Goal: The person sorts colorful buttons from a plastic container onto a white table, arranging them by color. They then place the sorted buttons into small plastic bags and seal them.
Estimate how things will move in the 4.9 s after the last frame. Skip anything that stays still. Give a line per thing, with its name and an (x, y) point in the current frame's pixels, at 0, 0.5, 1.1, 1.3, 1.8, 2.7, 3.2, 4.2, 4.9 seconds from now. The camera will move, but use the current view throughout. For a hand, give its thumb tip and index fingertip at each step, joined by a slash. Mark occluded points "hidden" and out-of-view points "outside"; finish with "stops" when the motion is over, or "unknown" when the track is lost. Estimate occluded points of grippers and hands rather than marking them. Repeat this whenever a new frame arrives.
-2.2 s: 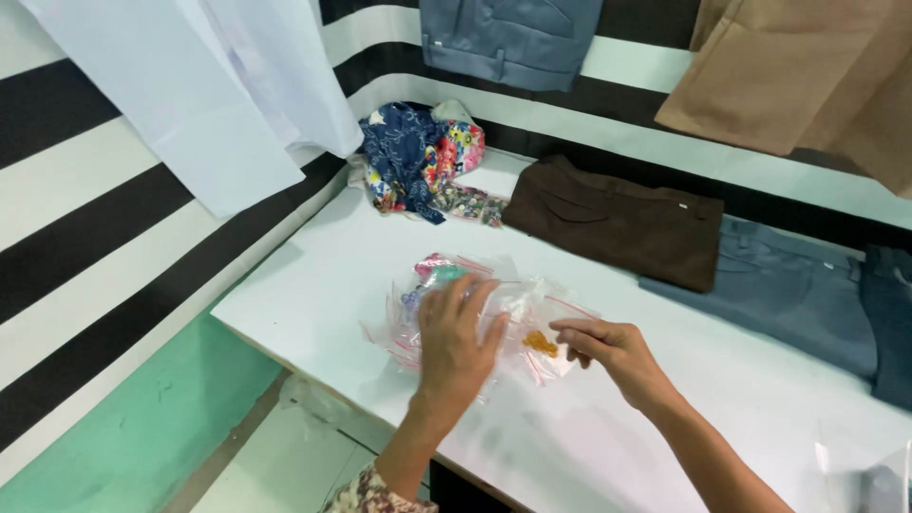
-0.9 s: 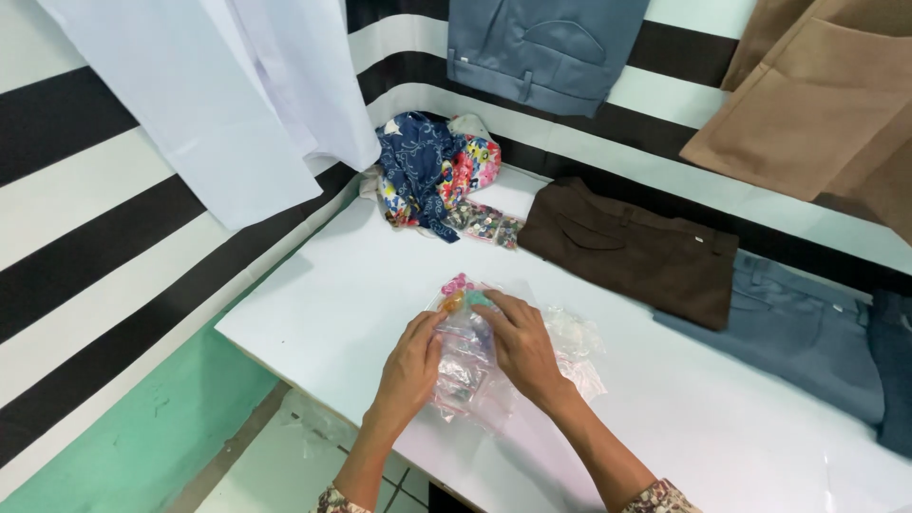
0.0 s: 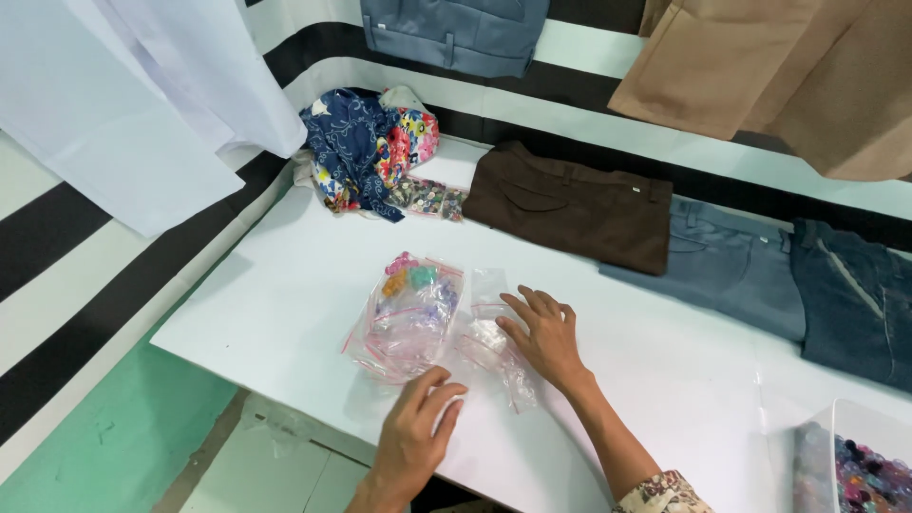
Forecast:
plastic container of colorful buttons: (862, 467) (862, 467) (862, 467) (862, 467) (862, 467) (862, 467) (862, 467) (862, 467) outside
left hand: (458, 403)/(459, 389) (472, 378)/(477, 353) (558, 389)/(546, 343) (540, 385)/(528, 345) (539, 389)/(523, 346) (393, 349)/(387, 339) (391, 374)/(387, 370) (547, 366)/(547, 347) (603, 405)/(602, 358)
right hand: (502, 322)/(503, 296) (524, 337)/(524, 317) (535, 342)/(527, 330) (536, 341)/(528, 332) (550, 335)/(541, 323) (418, 320)/(402, 316) (419, 301)/(416, 303) (541, 357)/(529, 326) outside/(837, 471)

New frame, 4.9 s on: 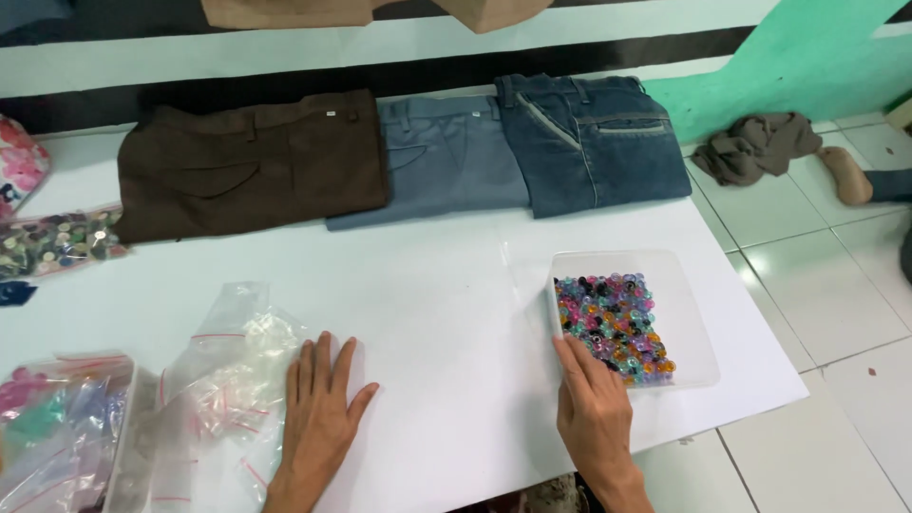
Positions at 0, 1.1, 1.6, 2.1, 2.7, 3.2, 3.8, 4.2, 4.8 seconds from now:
plastic container of colorful buttons: (630, 322) (559, 336) (560, 343) stops
left hand: (373, 385)/(349, 341) (514, 361)/(526, 343) (516, 320)/(542, 294) (512, 320)/(536, 300) (516, 337)/(538, 307) (514, 330)/(539, 306) (511, 325)/(537, 308) (512, 326)/(540, 307) (515, 319)/(545, 291)
right hand: (569, 373)/(560, 338) (586, 343)/(553, 321) (553, 363)/(545, 335) (572, 385)/(560, 370) (602, 356)/(573, 336) (643, 368)/(580, 320) (599, 345)/(577, 332) (579, 358)/(560, 342) (581, 361)/(531, 332)

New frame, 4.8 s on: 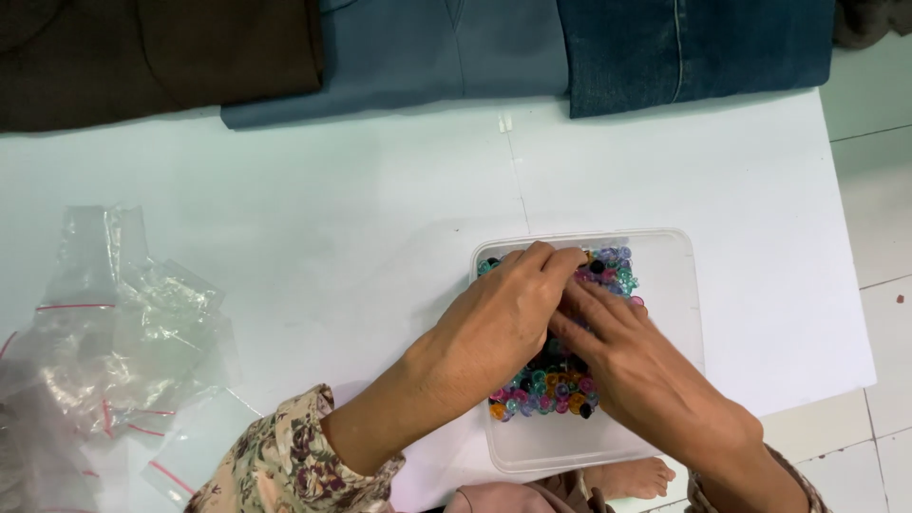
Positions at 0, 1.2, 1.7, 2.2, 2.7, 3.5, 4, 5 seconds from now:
left hand: (522, 306)/(576, 268) (542, 297)/(591, 267) (554, 255)/(590, 244) (560, 263)/(590, 252) (546, 310)/(553, 317) (534, 321)/(530, 328) (537, 311)/(533, 322) (411, 390)/(408, 374)
right hand: (607, 358)/(542, 311) (616, 397)/(572, 370) (575, 356)/(514, 339) (637, 400)/(573, 387) (615, 363)/(569, 355) (574, 317)/(578, 323) (586, 320)/(579, 316) (534, 414)/(520, 387)

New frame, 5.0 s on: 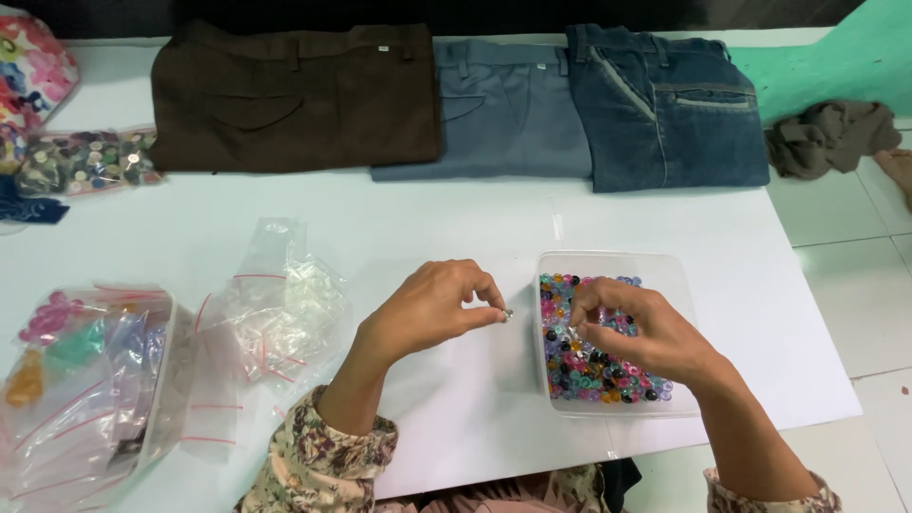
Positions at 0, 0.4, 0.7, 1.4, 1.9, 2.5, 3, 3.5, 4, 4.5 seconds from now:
silver metal button: (506, 313) (446, 299) (443, 299) stops
silver metal button: (574, 331) (531, 320) (503, 313) (449, 299) stops
silver metal button: hidden hidden hidden hidden hidden hidden (481, 308) (464, 314) (449, 319) (436, 324)
silver metal button: hidden hidden hidden hidden hidden hidden (561, 305) (466, 324) (447, 317) (447, 317)
left hand: (498, 320)/(493, 315) (432, 299)/(430, 306) (440, 290)/(442, 289) (544, 310)/(548, 312) (544, 317)/(545, 314) (551, 296)/(555, 290) (474, 311)/(476, 304) (432, 323)/(434, 319) (432, 314)/(436, 304) (572, 316)/(591, 301)
right hand: (579, 332)/(568, 325) (472, 310)/(477, 304) (481, 299)/(482, 291) (575, 335)/(575, 328) (599, 322)/(588, 315) (557, 340)/(560, 329) (572, 308)/(570, 301) (472, 320)/(481, 320) (489, 299)/(492, 296) (557, 352)/(560, 357)

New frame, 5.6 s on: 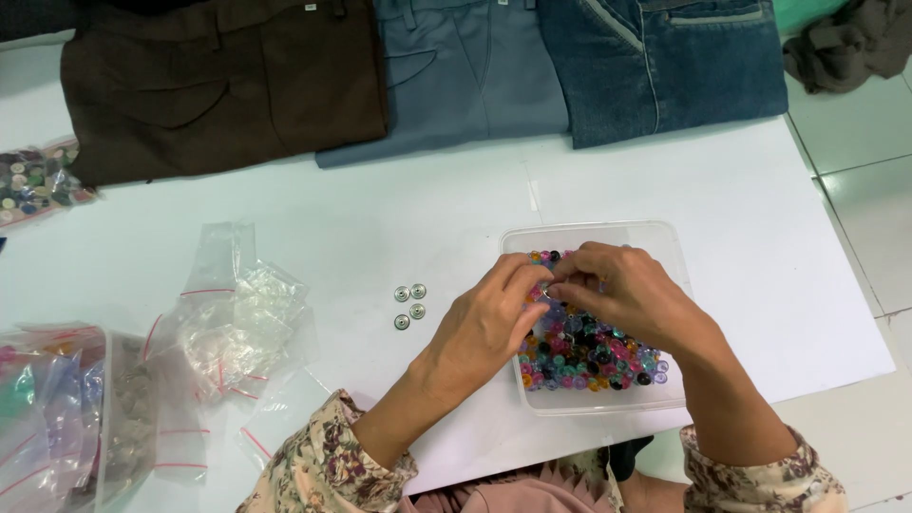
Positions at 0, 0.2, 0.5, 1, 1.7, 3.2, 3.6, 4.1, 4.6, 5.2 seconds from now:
silver metal button: hidden (550, 296) (553, 291) (542, 286) (548, 290) (403, 338) (400, 337) stops
silver metal button: hidden hidden hidden hidden hidden (457, 333) (427, 338) stops
left hand: (542, 305)/(546, 276) (552, 303)/(548, 284) (552, 299)/(541, 294) (536, 293)/(529, 302) (539, 291)/(546, 275) (401, 348)/(396, 341) (405, 349)/(408, 344) (409, 357)/(412, 339) (570, 331)/(574, 326) (548, 300)/(553, 306)
right hand: (556, 295)/(553, 288) (551, 297)/(552, 293) (559, 287)/(557, 287) (581, 305)/(571, 302) (597, 296)/(583, 293) (460, 337)/(464, 330) (431, 342)/(438, 332) (497, 313)/(498, 301) (616, 355)/(601, 351) (595, 340)/(591, 330)

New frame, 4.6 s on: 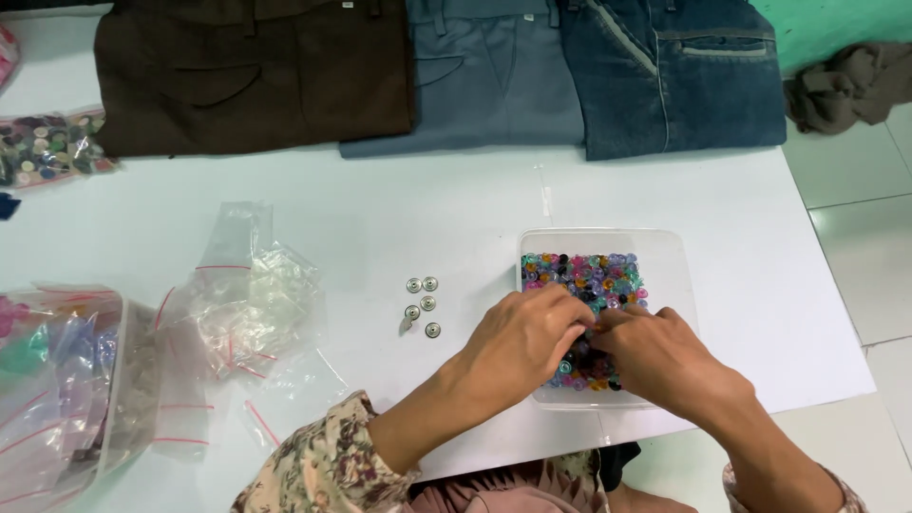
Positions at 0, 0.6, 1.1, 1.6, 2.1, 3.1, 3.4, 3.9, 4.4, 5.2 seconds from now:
silver metal button: hidden hidden hidden (582, 294) (584, 287) (576, 282) hidden hidden hidden (413, 362)
left hand: (581, 327)/(585, 323) (559, 300)/(563, 305) (556, 303)/(566, 306) (584, 302)/(583, 281) (578, 292)/(573, 283) (570, 283)/(572, 276) (569, 284)/(573, 277) (569, 287)/(571, 279) (570, 289)/(573, 280) (408, 364)/(405, 365)
right hand: (619, 357)/(604, 353) (600, 341)/(596, 332) (589, 341)/(585, 327) (592, 293)/(591, 290) (594, 286)/(592, 285) (594, 314)/(579, 306) (583, 318)/(581, 315) (569, 318)/(574, 320) (570, 321)/(578, 318) (496, 385)/(493, 366)

